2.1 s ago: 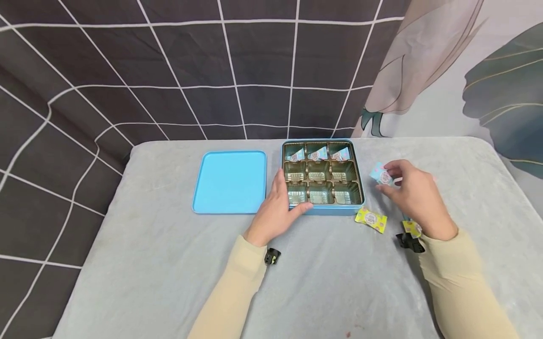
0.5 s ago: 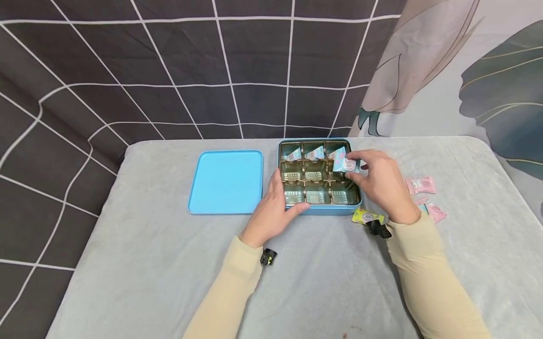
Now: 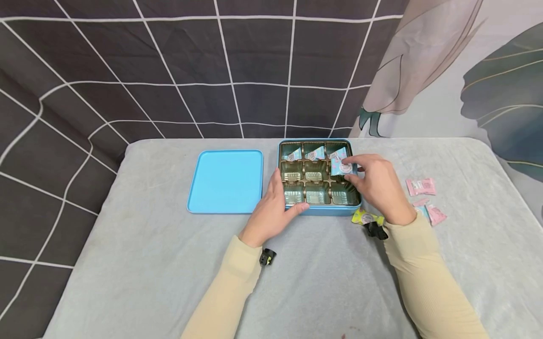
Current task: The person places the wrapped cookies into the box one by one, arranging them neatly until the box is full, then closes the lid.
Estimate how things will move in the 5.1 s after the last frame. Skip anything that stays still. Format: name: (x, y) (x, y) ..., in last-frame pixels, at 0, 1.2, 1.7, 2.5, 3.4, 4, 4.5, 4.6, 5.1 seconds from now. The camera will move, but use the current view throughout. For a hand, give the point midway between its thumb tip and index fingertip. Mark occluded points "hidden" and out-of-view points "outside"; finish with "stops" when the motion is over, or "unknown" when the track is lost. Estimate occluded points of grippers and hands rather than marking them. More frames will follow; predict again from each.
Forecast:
blue wrapped cookie: (343, 167) (341, 172) (339, 174) (338, 175) (337, 175) (336, 176) (336, 176) (336, 176) (341, 176)
right hand: (349, 168) (350, 173) (348, 176) (345, 176) (342, 176) (342, 172) (345, 172) (344, 172) (350, 164)

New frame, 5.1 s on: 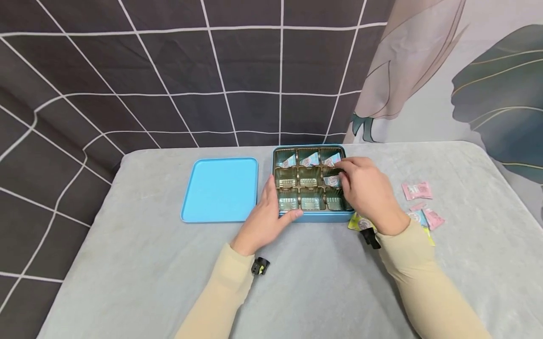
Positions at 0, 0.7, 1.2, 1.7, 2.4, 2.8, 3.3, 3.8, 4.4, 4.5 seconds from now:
blue wrapped cookie: (417, 218) (417, 218) (417, 218) (417, 218) (405, 218) (404, 217) (396, 209) (396, 204) (391, 201) (390, 201)
yellow wrapped cookie: (428, 236) (428, 236) (428, 236) (428, 236) (407, 235) (411, 239) (413, 243) stops
right hand: (343, 169) (372, 183) (398, 196) (417, 214) (422, 219) (418, 219) (412, 212) (413, 209) (407, 203) (406, 203)

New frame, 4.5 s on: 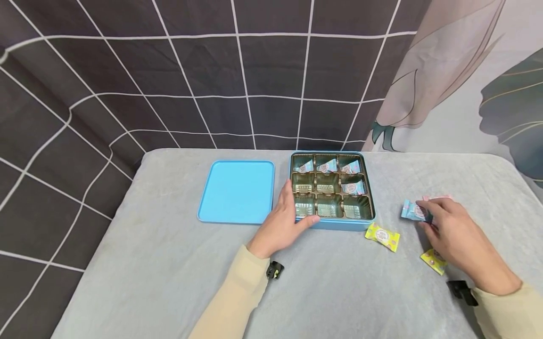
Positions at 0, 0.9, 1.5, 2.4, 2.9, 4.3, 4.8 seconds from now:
blue wrapped cookie: (416, 212) (408, 203) (400, 195) (389, 187) (377, 185) (349, 181) (338, 181)
right hand: (428, 214) (420, 208) (411, 199) (397, 190) (385, 187) (357, 182) (347, 184)

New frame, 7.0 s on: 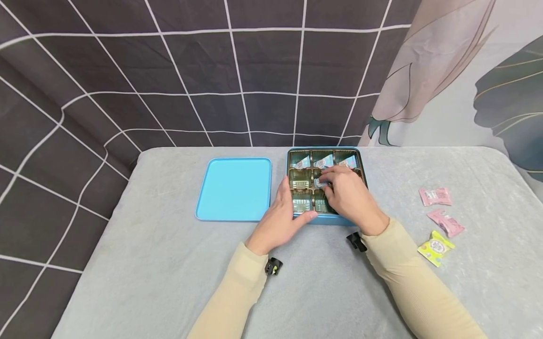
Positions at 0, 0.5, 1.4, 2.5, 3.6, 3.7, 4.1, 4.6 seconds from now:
right hand: (327, 182) (326, 180) (329, 179) (328, 182) (341, 173) (343, 174) (353, 177) (369, 183)

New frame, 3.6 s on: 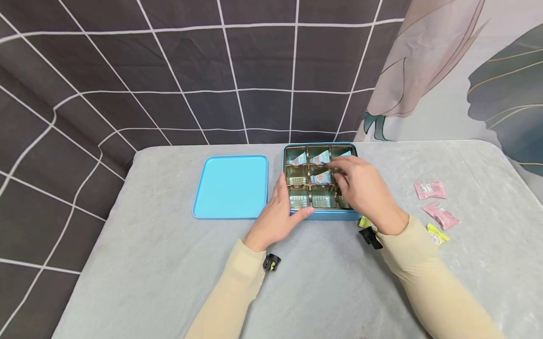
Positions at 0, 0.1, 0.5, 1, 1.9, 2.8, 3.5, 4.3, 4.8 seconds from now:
yellow wrapped cookie: (366, 222) (366, 222) (366, 222) (366, 222) (366, 222) (375, 225) (379, 231) (375, 227) (373, 226)
right hand: (337, 169) (339, 170) (349, 173) (365, 179) (377, 202) (377, 218) (387, 222) (386, 225) (383, 226)

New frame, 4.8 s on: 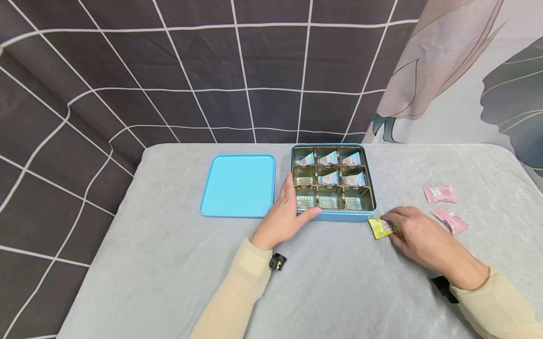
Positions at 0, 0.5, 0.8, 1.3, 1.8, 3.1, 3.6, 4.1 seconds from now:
yellow wrapped cookie: (383, 228) (384, 228) (384, 228) (384, 228) (389, 225) (390, 212) (384, 201) (373, 194)
right hand: (391, 228) (392, 230) (391, 230) (391, 230) (395, 228) (391, 215) (392, 206) (381, 197)

